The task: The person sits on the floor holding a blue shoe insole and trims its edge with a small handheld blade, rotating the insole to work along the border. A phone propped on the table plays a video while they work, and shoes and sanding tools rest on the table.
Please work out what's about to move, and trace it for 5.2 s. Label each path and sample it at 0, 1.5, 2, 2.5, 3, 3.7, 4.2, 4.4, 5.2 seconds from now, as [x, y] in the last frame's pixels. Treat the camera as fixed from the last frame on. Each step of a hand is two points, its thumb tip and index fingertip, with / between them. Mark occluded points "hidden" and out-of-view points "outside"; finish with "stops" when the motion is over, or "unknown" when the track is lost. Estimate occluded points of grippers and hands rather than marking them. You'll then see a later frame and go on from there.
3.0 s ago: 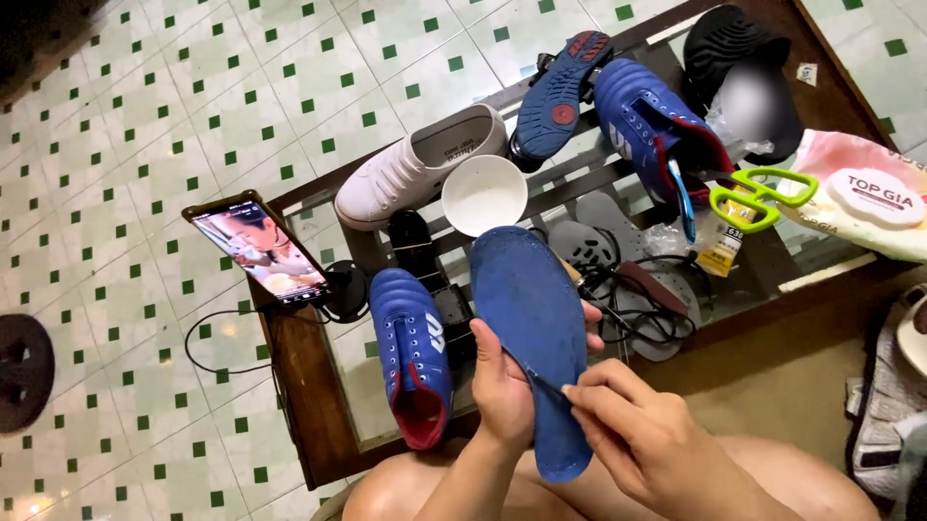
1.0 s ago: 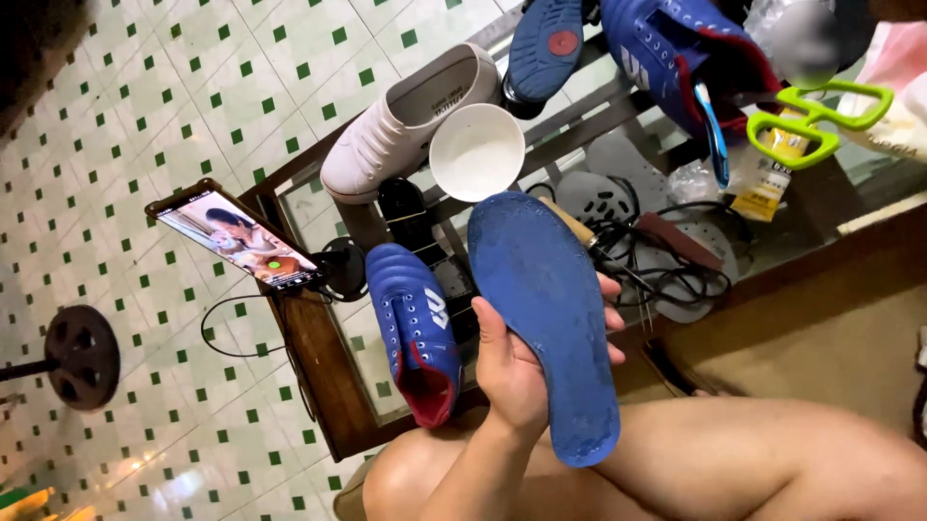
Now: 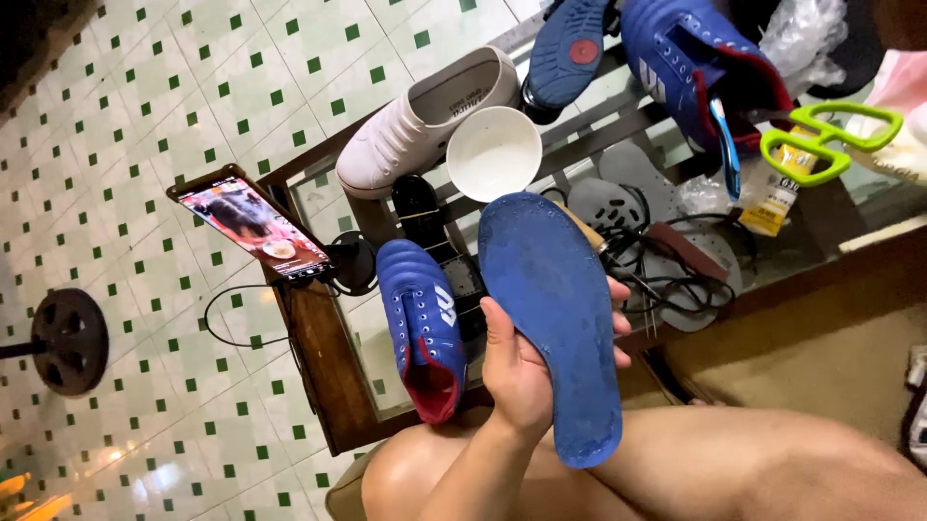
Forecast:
blue shoe insole: [561, 323] [592, 361] [594, 356] [590, 357] [592, 351] [592, 347] [589, 331] [587, 326] [601, 341]
wooden-handled trimming blade: hidden [698, 346] [694, 347] [689, 344] [684, 341] [691, 337] [634, 405] [632, 405] [678, 344]
left hand: [476, 299]/[589, 267] [545, 297]/[615, 294] [545, 297]/[618, 298] [537, 303]/[608, 307] [536, 299]/[606, 298] [541, 295]/[613, 296] [531, 290]/[607, 272] [533, 296]/[614, 281] [545, 302]/[614, 280]

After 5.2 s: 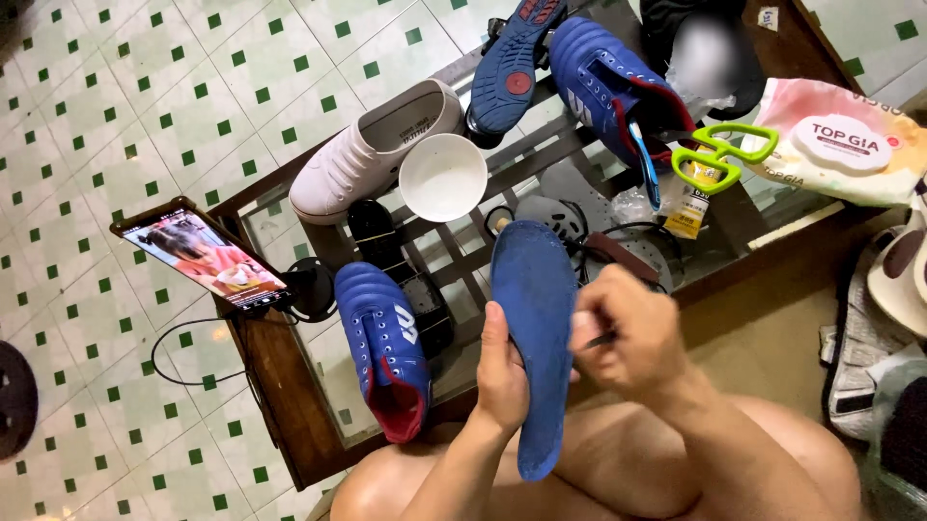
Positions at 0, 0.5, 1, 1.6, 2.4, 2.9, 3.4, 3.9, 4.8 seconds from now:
blue shoe insole: [539, 343] [437, 318] [441, 323] [470, 325] [457, 332] [455, 332] [462, 335] [471, 336] [477, 339]
wooden-handled trimming blade: [601, 339] hidden hidden hidden hidden [503, 390] [498, 382] [500, 371] [502, 374]
left hand: [485, 310]/[547, 286] [371, 304]/[443, 256] [358, 297]/[446, 271] [401, 296]/[481, 262] [391, 348]/[485, 281] [389, 348]/[465, 273] [393, 347]/[474, 278] [402, 338]/[488, 283] [405, 338]/[490, 287]
right hand: [576, 321]/[577, 314] [676, 215]/[673, 231] [569, 257]/[600, 228] [554, 341]/[559, 351] [500, 431]/[495, 358] [501, 422]/[500, 377] [506, 421]/[492, 382] [530, 396]/[503, 368] [541, 390]/[503, 371]

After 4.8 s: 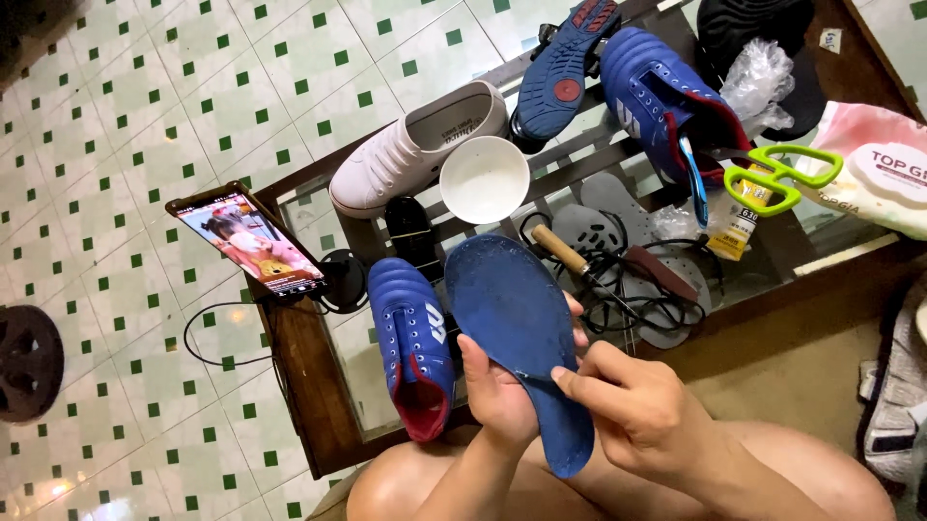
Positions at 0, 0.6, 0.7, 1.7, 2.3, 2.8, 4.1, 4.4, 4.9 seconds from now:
blue shoe insole: [527, 344] [532, 343] [530, 340] [528, 340] [523, 341] [525, 339] [531, 336] [544, 336] [314, 312]
wooden-handled trimming blade: [550, 382] [573, 377] [571, 387] [560, 394] [561, 402] [564, 398] [572, 396] [572, 388] [610, 344]
left hand: [456, 339]/[542, 293] [458, 325]/[546, 285] [455, 323]/[547, 282] [457, 323]/[541, 285] [454, 318]/[541, 285] [453, 319]/[539, 282] [462, 313]/[550, 282] [477, 318]/[557, 289] [269, 356]/[306, 257]
right hand: [590, 401]/[554, 379] [591, 395]/[580, 378] [591, 409]/[579, 392] [564, 409]/[553, 396] [569, 420]/[559, 409] [560, 410]/[552, 402] [568, 406]/[562, 403] [566, 397]/[560, 396] [611, 369]/[607, 351]

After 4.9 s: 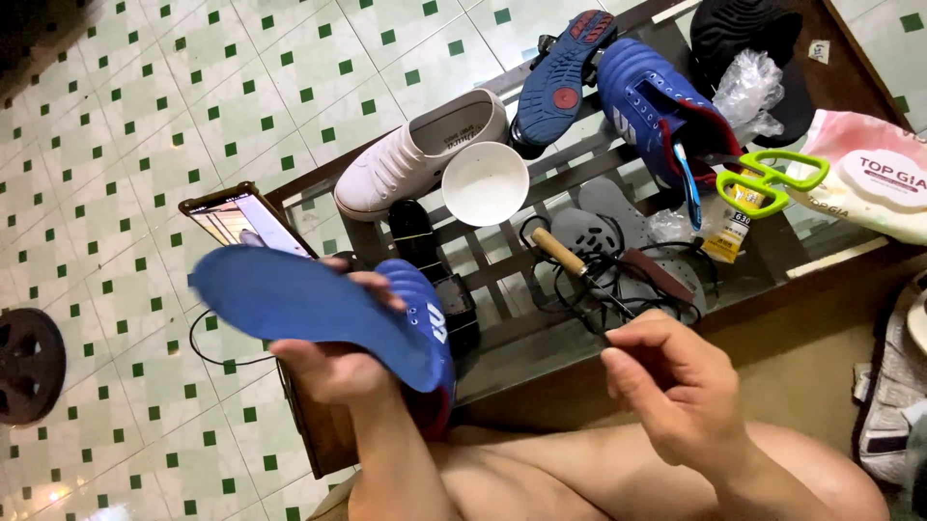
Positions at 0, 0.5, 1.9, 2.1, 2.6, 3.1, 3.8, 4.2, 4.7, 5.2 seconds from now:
blue shoe insole: [319, 308] [289, 319] [521, 305] [520, 309] [445, 311] [473, 313] [475, 328] [465, 329] [471, 335] [483, 347]
wooden-handled trimming blade: [608, 343] [649, 322] [589, 328] [587, 329] [566, 335] [600, 356] [564, 408] [560, 404] [574, 429] [570, 470]
left hand: [275, 351]/[312, 255] [301, 306]/[288, 281] [577, 325]/[563, 263] [576, 323]/[561, 265] [508, 300]/[469, 249] [514, 318]/[495, 246] [377, 309]/[496, 226] [373, 307]/[473, 225] [384, 297]/[470, 227] [396, 298]/[477, 233]
right hand: [609, 367]/[605, 349] [654, 348]/[658, 329] [593, 349]/[590, 334] [591, 351]/[589, 335] [592, 381]/[578, 338] [598, 387]/[591, 329] [584, 451]/[572, 384] [594, 457]/[599, 403] [623, 460]/[638, 479] [607, 509]/outside

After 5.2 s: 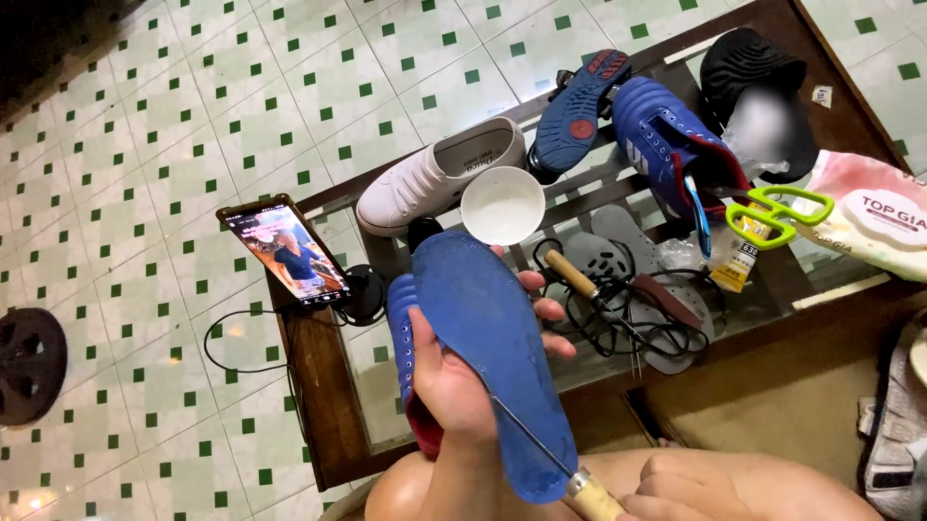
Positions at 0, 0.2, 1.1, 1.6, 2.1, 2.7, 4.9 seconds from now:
blue shoe insole: [497, 357] [502, 360] [517, 368] [523, 371] [518, 367] [527, 370] [519, 366]
wooden-handled trimming blade: [578, 480] [571, 480] [556, 445] [561, 449] [564, 460] [563, 444] [580, 460]
left hand: [416, 307]/[494, 249] [418, 309]/[497, 251] [436, 317]/[514, 261] [441, 320]/[522, 268] [437, 320]/[511, 263] [442, 320]/[521, 265] [444, 311]/[520, 258]
right hand: [614, 520]/outside [606, 514]/outside outside/[578, 488] outside/[585, 490] [594, 511]/outside [586, 500]/outside [645, 520]/[625, 506]

